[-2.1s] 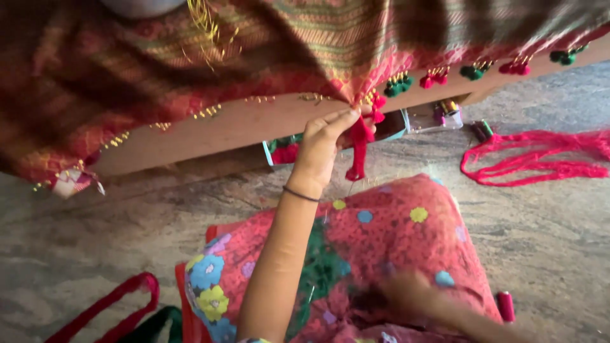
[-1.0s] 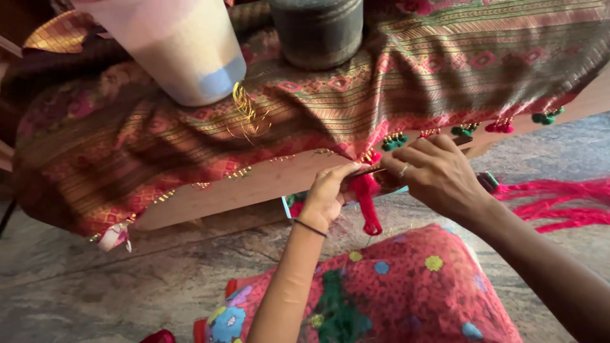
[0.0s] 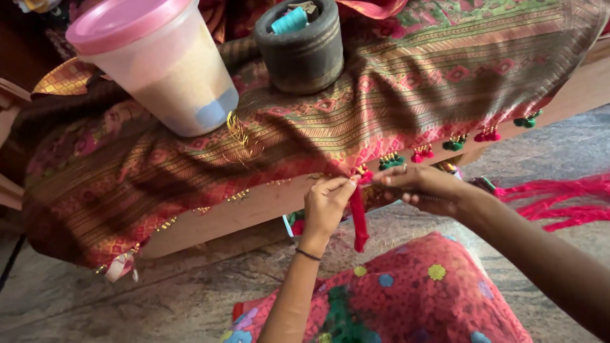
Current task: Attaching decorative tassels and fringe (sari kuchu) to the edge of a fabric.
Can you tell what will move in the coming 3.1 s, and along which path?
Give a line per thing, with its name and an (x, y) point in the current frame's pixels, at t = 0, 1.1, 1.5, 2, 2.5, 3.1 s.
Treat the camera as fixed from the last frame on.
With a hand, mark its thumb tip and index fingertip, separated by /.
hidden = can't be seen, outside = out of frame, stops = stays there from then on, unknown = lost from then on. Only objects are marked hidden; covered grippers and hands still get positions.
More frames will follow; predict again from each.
red silk thread bundle: (358, 216) (364, 220) (363, 217) (353, 223) (347, 210) (338, 218)
dark brown comb: (381, 193) (412, 305) stops
left hand: (352, 182)/(354, 178) (359, 198)/(365, 201) (344, 194)/(356, 187) (348, 191)/(356, 191) (346, 189)/(348, 187) (335, 190)/(336, 184)
right hand: (387, 182)/(376, 181) (354, 184)/(349, 191) (358, 199)/(347, 202) (357, 204)/(346, 204) (343, 152)/(339, 145) (267, 144)/(267, 138)

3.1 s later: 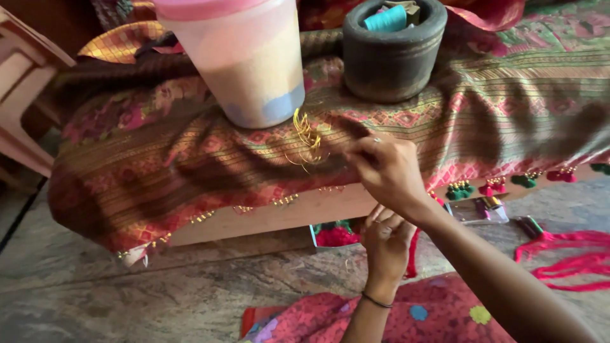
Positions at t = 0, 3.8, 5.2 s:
red silk thread bundle: (413, 252) (438, 242) (424, 249)
left hand: (413, 220)/(415, 214) (429, 213)/(430, 215) (414, 226)/(412, 227)
right hand: (351, 157)/(350, 150) outside (433, 224)/(428, 219)

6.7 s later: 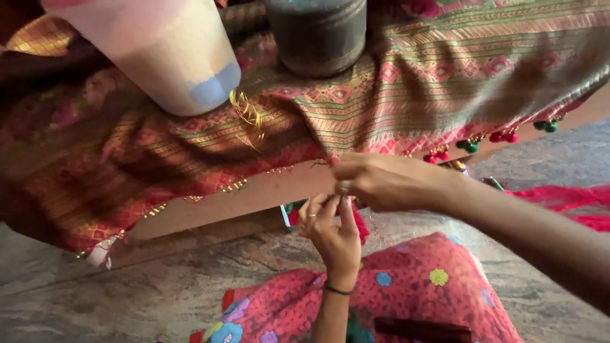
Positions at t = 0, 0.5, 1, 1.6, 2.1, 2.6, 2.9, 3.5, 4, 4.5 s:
red silk thread bundle: (360, 224) (356, 214) (358, 211) (371, 219) (362, 221) (363, 229) (363, 230) (362, 232) (364, 233) (358, 226)
thin gold thread strand: (343, 189) (350, 188) (357, 192) (367, 187) (363, 188) (364, 190) (366, 191) (368, 192) (361, 190) (354, 189)
left hand: (348, 197)/(346, 194) (346, 196)/(348, 193) (374, 197)/(358, 193) (361, 193)/(358, 195) (362, 196)/(353, 194) (358, 195)/(355, 192) (366, 208)/(364, 187) (360, 190)/(363, 187) (358, 197)/(352, 201) (345, 184)/(344, 182)
right hand: (357, 197)/(354, 195) (362, 190)/(354, 184) (374, 210)/(357, 194) (372, 184)/(369, 184) (370, 178)/(376, 177) (371, 186)/(366, 188) (370, 183)/(367, 185) (373, 193)/(376, 190) (367, 195)/(366, 187) (377, 191)/(376, 190)

